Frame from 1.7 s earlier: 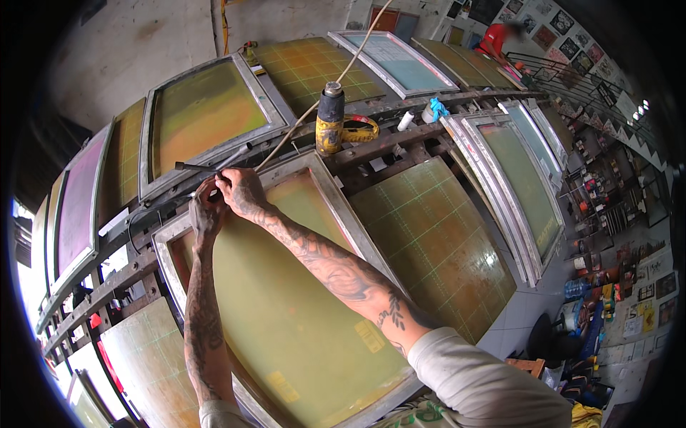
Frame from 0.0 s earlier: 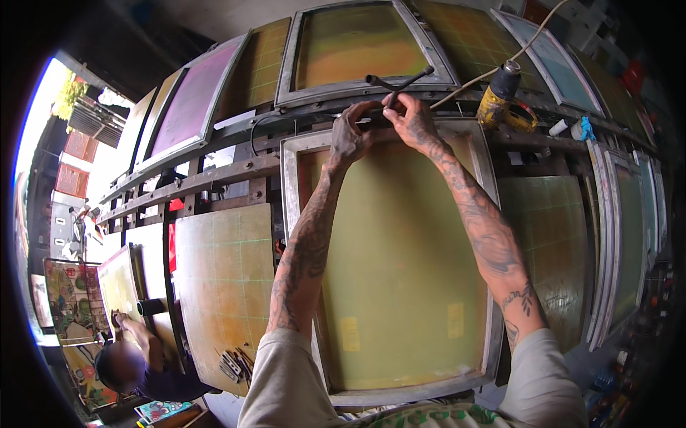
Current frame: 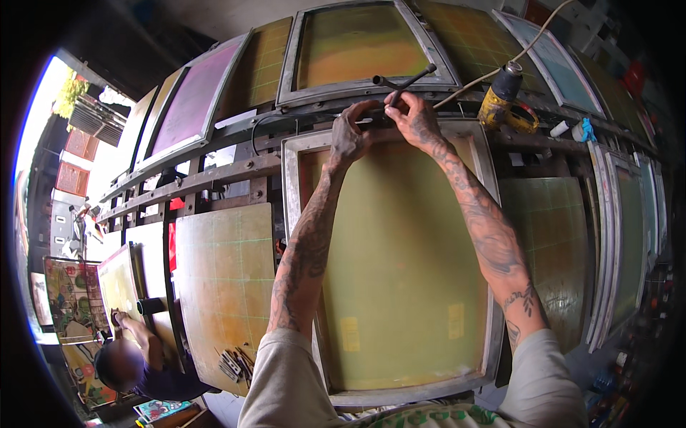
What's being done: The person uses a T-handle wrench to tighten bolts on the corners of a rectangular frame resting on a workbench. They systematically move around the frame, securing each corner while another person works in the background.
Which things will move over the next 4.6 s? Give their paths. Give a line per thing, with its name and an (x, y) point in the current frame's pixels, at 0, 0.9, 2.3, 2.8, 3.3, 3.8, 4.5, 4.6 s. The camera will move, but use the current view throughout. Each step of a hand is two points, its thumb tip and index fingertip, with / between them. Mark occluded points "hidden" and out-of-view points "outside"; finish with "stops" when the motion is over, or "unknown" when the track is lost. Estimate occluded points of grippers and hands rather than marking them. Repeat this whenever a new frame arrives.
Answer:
Y-shaped socket wrench: (400, 88) (344, 99) (363, 79) (347, 111) (356, 111) hidden hidden hidden
left hand: (364, 126)/(369, 103) (350, 128)/(349, 110) (366, 125)/(362, 117) (360, 126)/(359, 119) (362, 127)/(357, 120) (361, 126)/(356, 122) (358, 124)/(361, 117) (357, 126)/(353, 118)
right hand: (381, 109)/(382, 104) (350, 119)/(348, 117) (364, 113)/(372, 104) (338, 95)/(337, 106) (346, 98)/(340, 106) (351, 117)/(344, 115) (349, 117)/(366, 113) (342, 115)/(360, 110)

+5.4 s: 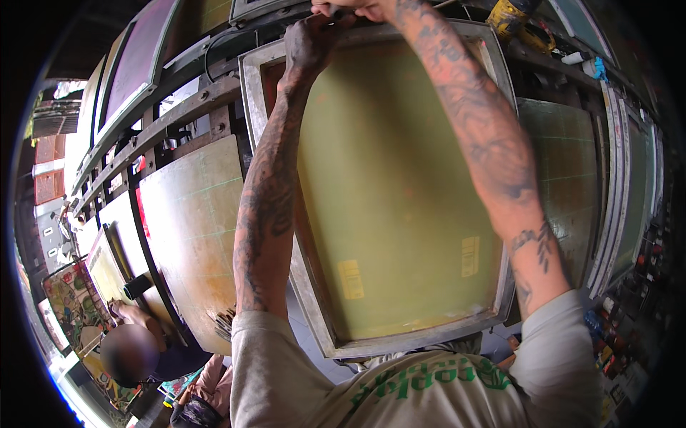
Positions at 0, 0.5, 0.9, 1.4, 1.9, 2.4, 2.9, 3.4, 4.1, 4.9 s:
Y-shaped socket wrench: (337, 13) (346, 8) (353, 4) outside outside outside outside outside outside (415, 2)
left hand: (349, 24)/(345, 17) (364, 17)/(358, 10) (359, 23)/(343, 5) (372, 20)/outside (364, 16)/outside (363, 19)/outside (367, 30)/(360, 21) (368, 24)/(354, 19) (362, 26)/(354, 18) (367, 24)/(358, 19)
right hand: (321, 4)/outside outside (347, 3)/(356, 4) outside/(358, 2) outside outside/(362, 3) outside (382, 11)/(381, 9) (381, 18)/(391, 20) (395, 18)/(399, 18)

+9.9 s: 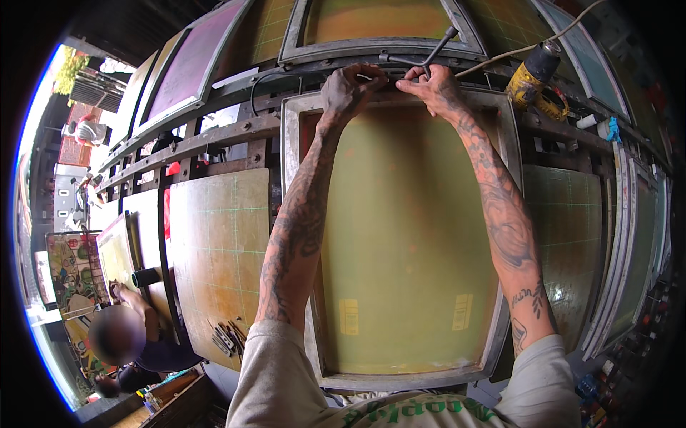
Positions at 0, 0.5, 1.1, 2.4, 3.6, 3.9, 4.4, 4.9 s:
Y-shaped socket wrench: (426, 65) (423, 65) (419, 67) (445, 62) (397, 104) (268, 325) (267, 337) (553, 327)
slotted metal bracket: (389, 85) (391, 84) (390, 84) (379, 78) (236, 360) (247, 343) hidden hidden
left hand: (384, 80)/(378, 75) (385, 80)/(377, 75) (386, 80)/(379, 76) (380, 70)/(380, 70) (233, 364)/(230, 358) (246, 348)/(244, 346) (255, 334)/(233, 334) (243, 303)/(228, 289)
right hand: (404, 85)/(407, 84) (403, 86)/(405, 81) (400, 85)/(401, 80) (417, 65)/(416, 63) (370, 126)/(367, 119) (269, 335)/(268, 332) (267, 343)/(257, 336) (533, 325)/(530, 312)

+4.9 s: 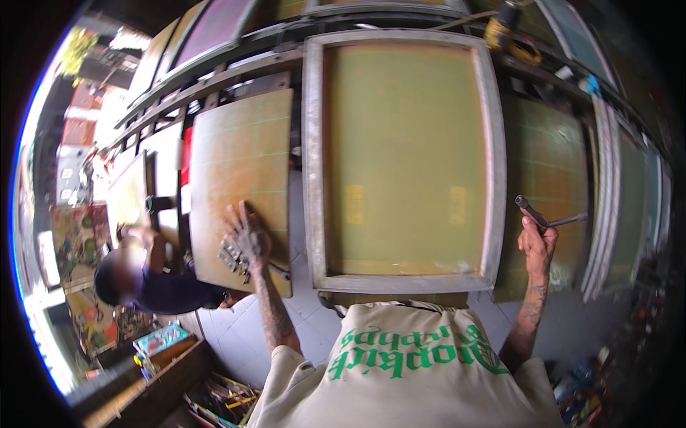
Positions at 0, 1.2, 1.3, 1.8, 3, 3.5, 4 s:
Y-shaped socket wrench: (544, 224) (548, 240) stops
small open-end spanner: (278, 269) (278, 269) (278, 269) (267, 265) (378, 296) hidden hidden
left hand: (251, 221)/(238, 206) (312, 242)/(301, 228) (295, 259)/(286, 252) (282, 262)/(277, 274) (338, 271)/(329, 257) (339, 240)/(309, 214) (357, 250)/(325, 216)
right hand: (524, 218)/(519, 207) (513, 262)/(520, 249) (505, 261)/(511, 248) (487, 242)/(489, 227) (385, 295)/(381, 291) (351, 293)/(362, 292) (348, 287)/(361, 286)

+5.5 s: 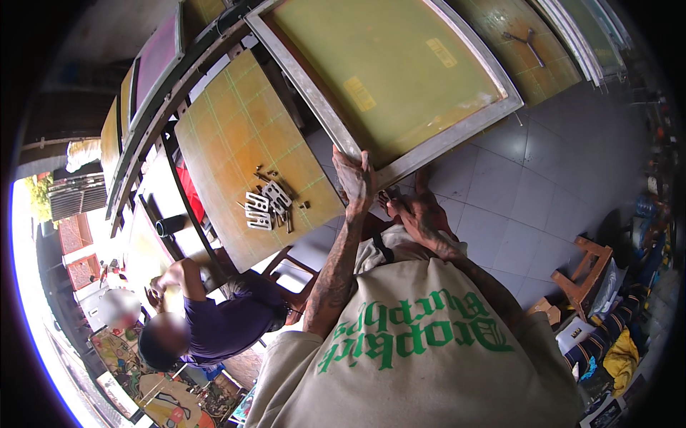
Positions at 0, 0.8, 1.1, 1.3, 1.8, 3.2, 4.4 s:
small open-end spanner: (399, 199) (400, 198) (405, 195) (402, 194) (414, 191) (395, 186) hidden
left hand: (365, 153)/(331, 146) (367, 148)/(346, 142) (369, 197)/(360, 190) (398, 202)/(396, 203) (383, 193)/(393, 193) (391, 195)/(395, 195) (380, 201)/(373, 182)
right hand: (396, 205)/(394, 202) (395, 207)/(421, 176) (415, 203)/(422, 190) (414, 197)/(421, 194) (408, 201)/(415, 211) (406, 183)/(411, 178) (376, 196)/(376, 179)

